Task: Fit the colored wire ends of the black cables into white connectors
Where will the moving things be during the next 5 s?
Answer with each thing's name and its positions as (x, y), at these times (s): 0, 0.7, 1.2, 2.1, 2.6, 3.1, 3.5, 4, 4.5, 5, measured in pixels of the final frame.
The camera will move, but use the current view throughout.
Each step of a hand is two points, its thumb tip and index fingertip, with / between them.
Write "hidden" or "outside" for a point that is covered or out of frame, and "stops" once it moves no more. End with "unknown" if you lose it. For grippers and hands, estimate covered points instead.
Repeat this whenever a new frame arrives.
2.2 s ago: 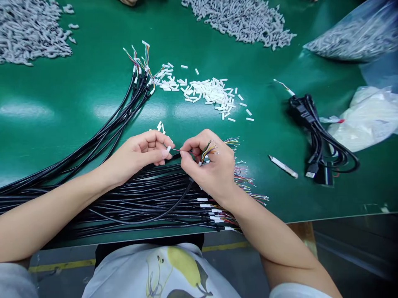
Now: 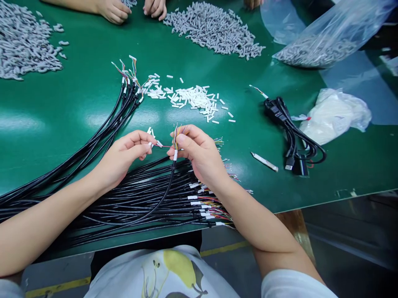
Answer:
small white connector: (150, 145) (147, 143) (147, 142) (146, 142) (146, 143) (145, 142) (144, 142) (145, 146) (141, 144) (148, 146)
left hand: (154, 146)/(157, 143) (151, 143)/(154, 142) (150, 144)/(153, 142) (150, 144)/(152, 142) (150, 144)/(151, 143) (148, 144)/(150, 142) (147, 144)/(148, 142) (147, 148)/(149, 148) (141, 145)/(144, 145) (150, 142)/(149, 148)
right hand: (174, 133)/(175, 139) (175, 134)/(177, 134) (170, 142)/(176, 144) (172, 140)/(179, 143) (171, 136)/(176, 142) (172, 135)/(176, 140) (172, 135)/(176, 141) (171, 148)/(172, 145) (169, 140)/(171, 142) (170, 138)/(173, 147)

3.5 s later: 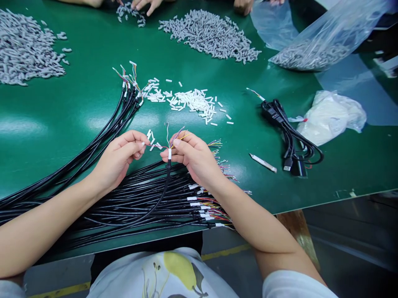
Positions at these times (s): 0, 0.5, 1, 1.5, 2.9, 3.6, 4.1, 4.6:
small white connector: (144, 144) (144, 148) (140, 146) (147, 148) (158, 157) (159, 158) (150, 149) (148, 147)
left hand: (147, 146)/(148, 144) (147, 150)/(148, 150) (141, 147)/(143, 147) (150, 144)/(148, 150) (163, 159)/(159, 153) (166, 161)/(158, 158) (156, 150)/(156, 147) (153, 147)/(153, 147)
right hand: (170, 138)/(175, 143) (170, 150)/(171, 147) (168, 142)/(170, 144) (168, 140)/(172, 149) (170, 159)/(172, 163) (167, 157)/(167, 162) (169, 140)/(167, 145) (172, 136)/(173, 143)

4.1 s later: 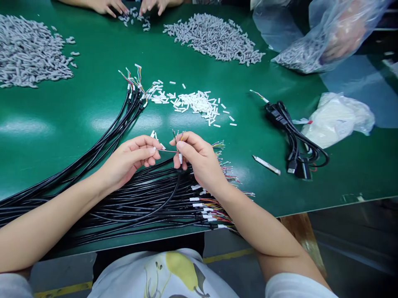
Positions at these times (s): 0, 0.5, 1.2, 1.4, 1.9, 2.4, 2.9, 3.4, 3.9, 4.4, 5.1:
black cable with colored wire ends: (155, 213) (156, 209) (155, 220) (154, 215) (154, 207) (154, 208) (155, 208) (154, 209) (155, 211) (156, 211) (156, 224)
small white connector: (154, 150) (152, 148) (158, 149) (159, 151) (162, 154) (162, 154) (163, 155) (163, 156) (157, 151) (155, 148) hidden
left hand: (160, 150)/(160, 147) (157, 148)/(157, 147) (164, 149)/(158, 150) (165, 150)/(157, 154) (168, 157)/(162, 151) (168, 157)/(162, 153) (169, 159)/(163, 154) (171, 162)/(163, 157) (164, 152)/(163, 149) (159, 148)/(159, 148) (165, 156)/(165, 152)
right hand: (173, 141)/(171, 146) (176, 137)/(176, 143) (163, 152)/(166, 154) (161, 158)/(165, 155) (174, 156)/(174, 161) (174, 155)/(173, 160) (172, 155)/(172, 160) (171, 156)/(171, 161) (172, 146)/(173, 145) (176, 137)/(177, 144) (155, 167)/(171, 168)

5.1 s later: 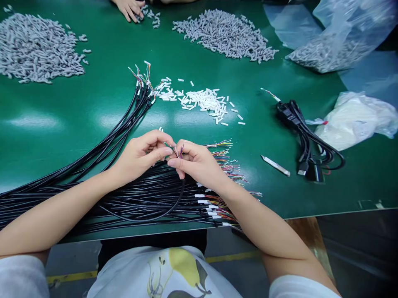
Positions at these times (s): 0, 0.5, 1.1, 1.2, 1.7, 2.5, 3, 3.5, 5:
black cable with colored wire ends: (162, 216) (162, 217) (162, 212) (162, 212) (164, 202) (162, 205) (163, 203) (166, 209) (163, 202)
small white connector: hidden hidden (167, 149) (167, 149) (172, 152) (172, 154) (162, 141) (167, 146) (172, 151)
left hand: (173, 151)/(173, 147) (175, 150)/(172, 151) (173, 145)/(164, 149) (174, 146)/(165, 150) (177, 154)/(174, 151) (178, 157)/(172, 152) (167, 141)/(165, 141) (171, 144)/(169, 148) (178, 154)/(172, 149)
right hand: (163, 161)/(178, 163) (160, 165)/(175, 167) (166, 156)/(176, 152) (168, 152)/(175, 151) (179, 154)/(179, 160) (174, 153)/(177, 158) (186, 132)/(183, 138) (177, 142)/(184, 151) (179, 152)/(181, 158)

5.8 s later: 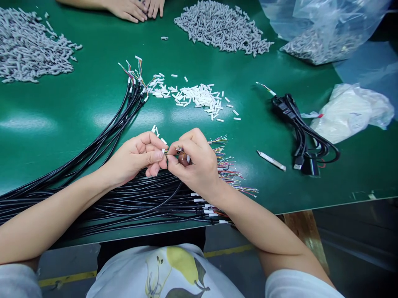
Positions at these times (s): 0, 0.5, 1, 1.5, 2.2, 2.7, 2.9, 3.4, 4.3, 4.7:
black cable with colored wire ends: (157, 205) (156, 206) (157, 207) (157, 210) (156, 209) (156, 211) (157, 213) (157, 218) (155, 212) (154, 208)
small white connector: (164, 151) (164, 154) (157, 143) (158, 143) (156, 142) (157, 142) (159, 143) (160, 144) (161, 145) (160, 155)
left hand: (171, 154)/(165, 151) (171, 156)/(164, 154) (163, 142)/(161, 142) (162, 141)/(162, 144) (161, 140)/(160, 144) (162, 141)/(160, 145) (165, 141)/(160, 148) (166, 150)/(161, 152) (166, 143)/(158, 149) (170, 147)/(163, 149)
right hand: (170, 152)/(170, 158) (170, 153)/(169, 159) (178, 132)/(177, 138) (174, 132)/(176, 138) (175, 134)/(176, 140) (177, 132)/(181, 139) (174, 134)/(181, 138) (161, 151)/(169, 153) (167, 150)/(166, 152) (169, 150)/(171, 156)

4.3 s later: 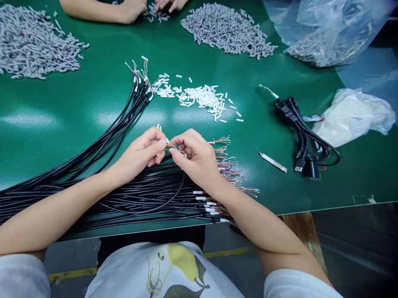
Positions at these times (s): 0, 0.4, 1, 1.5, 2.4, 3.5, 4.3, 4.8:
small white connector: (167, 142) (166, 152) (168, 148) (170, 149) (162, 140) (166, 144) (170, 148) (170, 151)
left hand: (171, 140)/(163, 146) (176, 145)/(168, 147) (174, 147)/(169, 144) (176, 151)/(168, 147) (167, 139)/(166, 139) (169, 144)/(166, 147) (176, 152)/(169, 144) (176, 154)/(169, 147)
right hand: (172, 148)/(171, 150) (174, 148)/(176, 154) (180, 149)/(178, 153) (174, 149)/(176, 152) (181, 133)/(178, 137) (166, 155)/(171, 147) (178, 149)/(178, 152) (175, 150)/(177, 155)

